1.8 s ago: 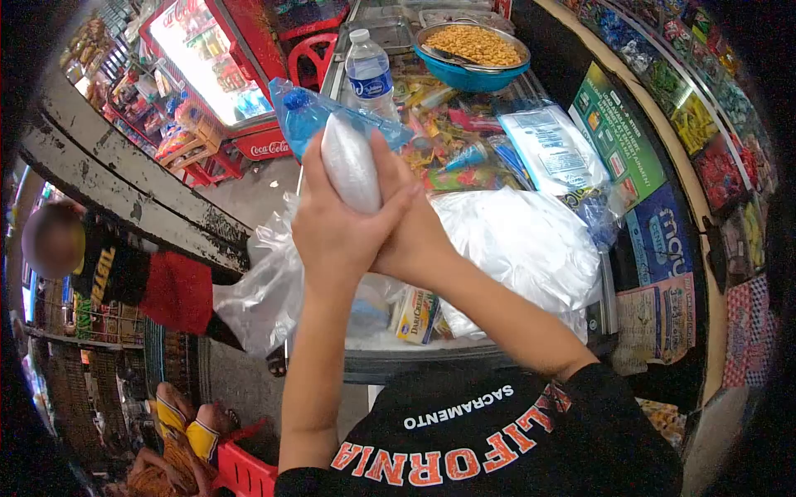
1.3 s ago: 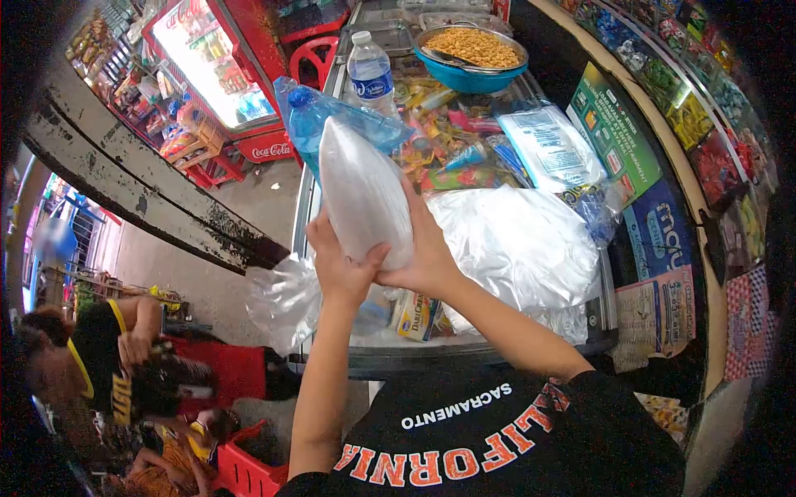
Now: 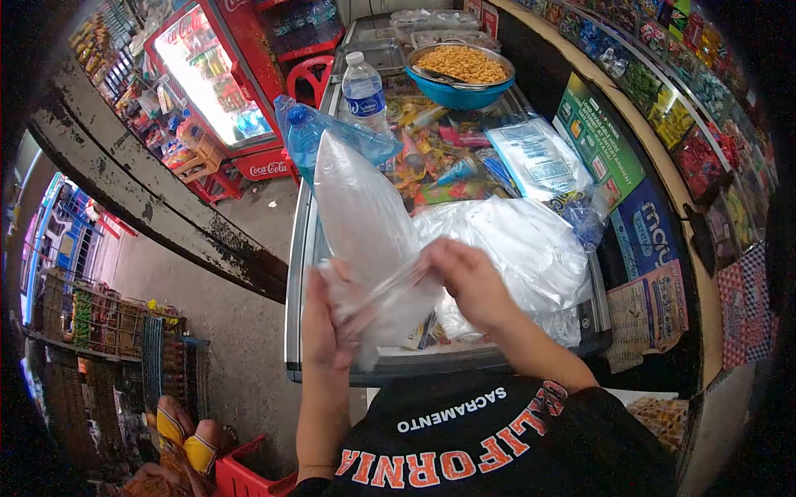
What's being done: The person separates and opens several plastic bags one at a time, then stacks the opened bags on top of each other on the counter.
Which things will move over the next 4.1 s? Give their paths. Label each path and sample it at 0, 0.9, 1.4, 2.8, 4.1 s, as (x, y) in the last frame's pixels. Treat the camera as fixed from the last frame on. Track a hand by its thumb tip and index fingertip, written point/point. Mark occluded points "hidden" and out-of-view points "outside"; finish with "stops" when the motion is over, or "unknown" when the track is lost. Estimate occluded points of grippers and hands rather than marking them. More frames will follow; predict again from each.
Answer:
translucent plastic bag: (379, 304) (344, 212) (345, 206) (360, 226) (357, 195)
left hand: (317, 282)/(332, 267) (322, 241)/(326, 222) (316, 219)/(319, 211) (315, 251)/(323, 235) (394, 243)/(324, 199)
right hand: (431, 250)/(417, 264) (415, 207)/(400, 199) (402, 206)/(397, 199) (413, 224)/(416, 200) (367, 261)/(396, 185)

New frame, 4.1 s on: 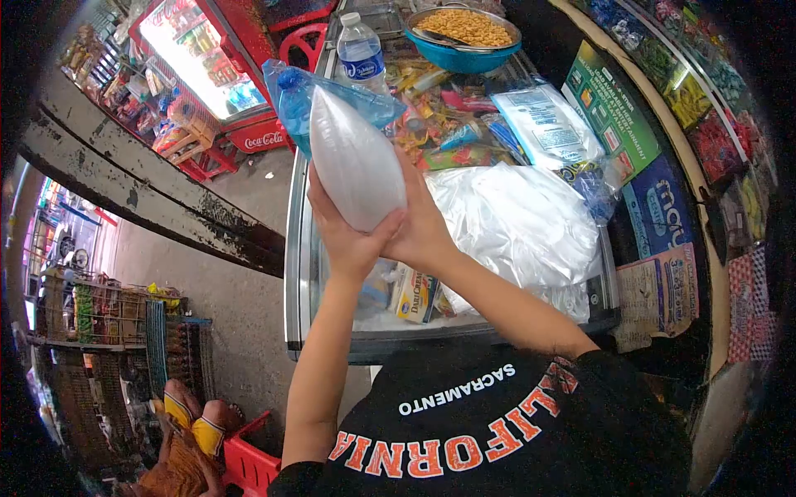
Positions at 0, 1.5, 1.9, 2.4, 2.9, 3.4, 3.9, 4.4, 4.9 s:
cone-shaped stack of opened white bags: (357, 162) (357, 162) (357, 162) (343, 185) (388, 102) (469, 61) (475, 63) (491, 72) (491, 72)
blue bottle covered with a blue bag: (296, 107) (296, 107) (296, 107) (296, 107) (296, 107) (327, 114) (344, 138) (366, 192) (369, 192)

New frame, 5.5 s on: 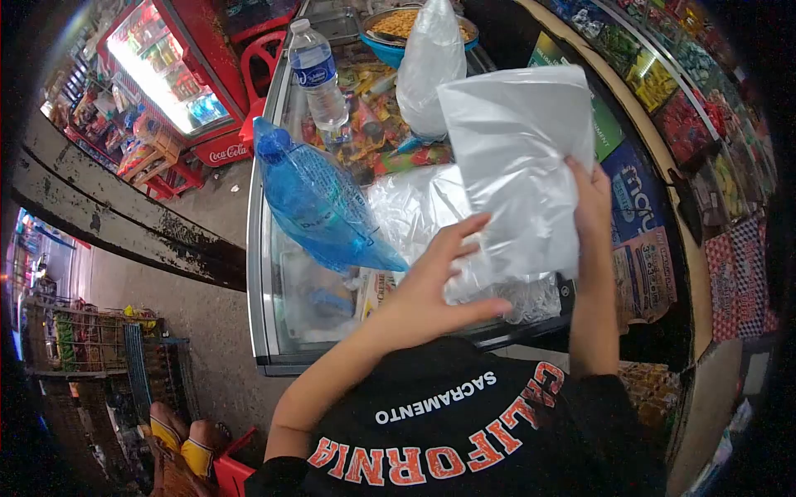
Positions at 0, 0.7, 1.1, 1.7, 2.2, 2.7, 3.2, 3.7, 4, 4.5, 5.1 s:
flat sheaf of white plastic bags: (520, 168) (480, 238) (474, 233) stops
bunch of unopened translucent bags: hidden (409, 192) (443, 190) (419, 203) (370, 321) (363, 311) (383, 299) (370, 342) (361, 345) (329, 371) (329, 346)
translucent plastic bag: hidden hidden hidden hidden hidden hidden hidden hidden (396, 307) (374, 283) (293, 231)
left hand: (503, 311)/(486, 223) (402, 217)/(400, 209) (455, 145)/(454, 131) (397, 229)/(390, 170) (385, 333)/(379, 303) (381, 287)/(386, 261) (371, 313)/(366, 276) (387, 321)/(361, 266) (354, 333)/(343, 302) (276, 347)/(262, 338) (260, 227)/(265, 217)
right hand: (570, 158)/(563, 153) (504, 248)/(522, 209) (439, 301)/(449, 235) (532, 193)/(518, 185) (403, 330)/(390, 272) (390, 283)/(383, 277) (438, 245)/(421, 250) (373, 298)/(375, 292) (403, 256)/(392, 277) (475, 159)/(478, 189) (353, 168)/(330, 175)

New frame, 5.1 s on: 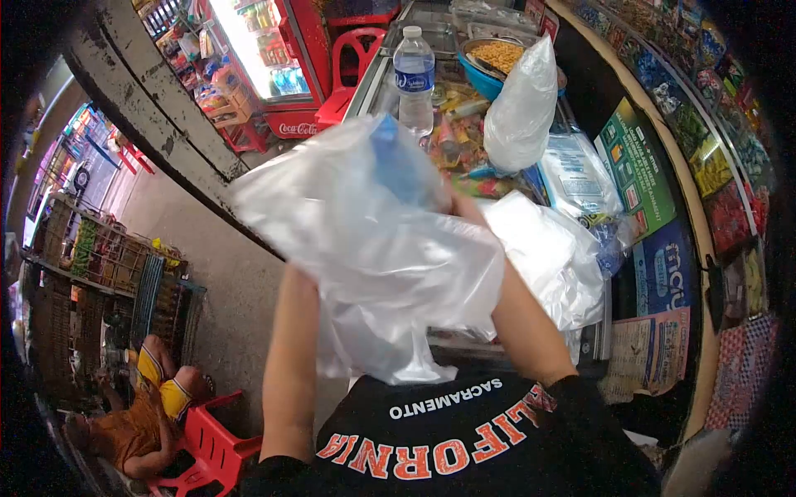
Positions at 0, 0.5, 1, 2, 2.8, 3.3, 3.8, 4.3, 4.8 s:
bunch of unopened translucent bags: (367, 333) (344, 328) (217, 305) (345, 333) (376, 336) (398, 326) (385, 326) (362, 344) (372, 307)
translucent plastic bag: (367, 217) (391, 236) (394, 208) (394, 208) (394, 208) (394, 208) (394, 208) (394, 208) hidden
translucent plastic bag: hidden hidden hidden hidden hidden hidden (393, 290) (406, 268) (374, 179)
left hand: (339, 204)/(343, 197) (300, 273)/(299, 260) (154, 281)/(136, 274) (377, 341)/(317, 279) (325, 300)/(322, 273) (412, 302)/(388, 251) (339, 290)/(351, 280) (243, 283)/(258, 270) (343, 225)/(345, 220)
right hand: (440, 179)/(417, 178) (436, 229)/(449, 206) (485, 183)/(493, 120) (368, 314)/(379, 297) (417, 262)/(406, 266) (401, 270)/(399, 271) (426, 247)/(416, 265) (550, 130)/(523, 133) (443, 186)/(430, 179)

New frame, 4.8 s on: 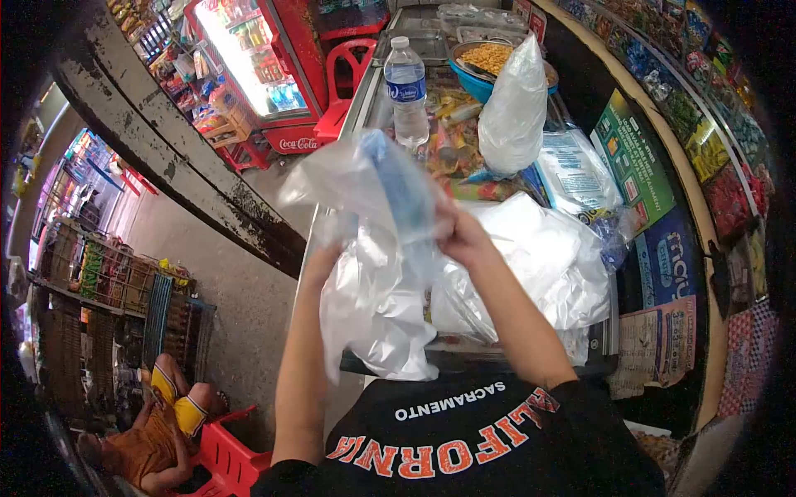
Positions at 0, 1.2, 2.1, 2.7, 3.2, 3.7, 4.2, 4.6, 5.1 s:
bunch of unopened translucent bags: (377, 317) (376, 320) (383, 324) (359, 337) (395, 307) (351, 312) (372, 343) (384, 337) (386, 337)
translucent plastic bag: (371, 193) (386, 212) (386, 212) (386, 212) hidden hidden hidden hidden hidden
translucent plastic bag: hidden hidden (406, 324) (418, 283) (421, 225) (390, 208) stops
left hand: (344, 240)/(346, 234) (375, 308)/(365, 278) (337, 301)/(365, 289) (323, 305)/(308, 271) (350, 240)/(361, 237) (258, 265)/(256, 251) (353, 305)/(348, 294) (360, 302)/(360, 277) (281, 317)/(307, 285)
right hand: (439, 194)/(426, 189) (402, 301)/(405, 293) (463, 247)/(442, 261) (555, 164)/(526, 158) (448, 224)/(438, 223) (485, 189)/(505, 180) (372, 323)/(370, 288) (400, 282)/(395, 268) (426, 257)/(414, 261)

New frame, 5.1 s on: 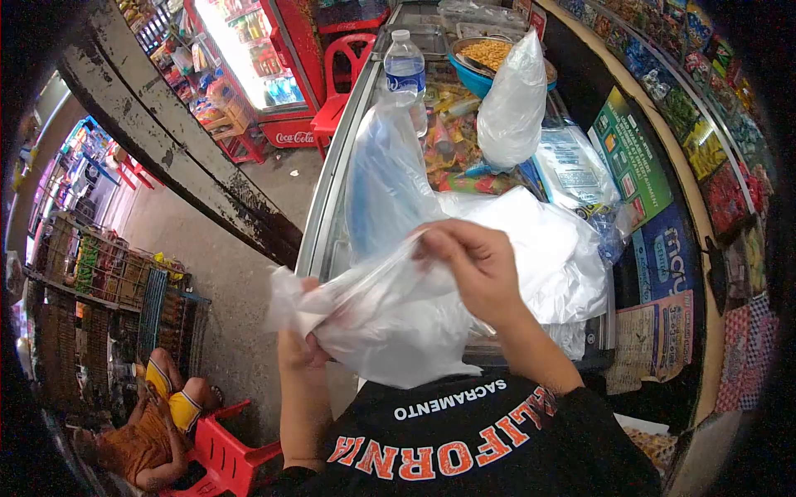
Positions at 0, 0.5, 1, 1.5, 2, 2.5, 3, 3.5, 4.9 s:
bunch of unopened translucent bags: (386, 323) (380, 328) (390, 342) (228, 208) (367, 301) (391, 316) (378, 313) (372, 331) (391, 313)
translucent plastic bag: (392, 273) (445, 337) (421, 254) (381, 213) (476, 149) (447, 185) (420, 211) stops
left hand: (279, 303)/(305, 272) (389, 275)/(371, 243) (320, 275)/(332, 257) (280, 212)/(279, 195) (267, 189)/(253, 157) (346, 226)/(346, 212) (319, 245)/(329, 239) (352, 297)/(382, 279) (372, 274)/(360, 249)
right hand: (427, 241)/(415, 245) (394, 261)/(391, 259) (498, 173)/(477, 189) (488, 120)/(449, 110) (484, 192)/(468, 186) (423, 215)/(429, 201) (476, 186)/(487, 169) (407, 329)/(403, 268) (413, 270)/(408, 260)

